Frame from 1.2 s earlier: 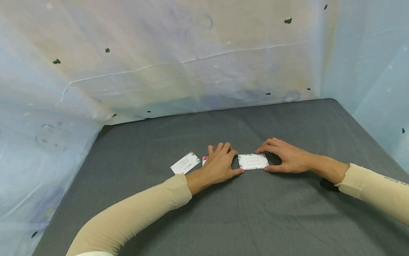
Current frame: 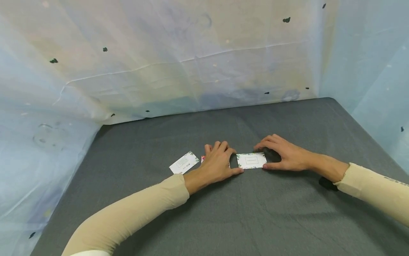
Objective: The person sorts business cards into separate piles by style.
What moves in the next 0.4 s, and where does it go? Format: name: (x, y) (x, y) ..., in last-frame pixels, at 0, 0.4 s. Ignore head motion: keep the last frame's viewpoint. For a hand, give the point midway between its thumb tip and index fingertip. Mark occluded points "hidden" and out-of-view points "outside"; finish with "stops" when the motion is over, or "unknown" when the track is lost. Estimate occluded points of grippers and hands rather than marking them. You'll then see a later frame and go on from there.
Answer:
left hand: (237, 163) (220, 169)
right hand: (256, 159) (240, 157)

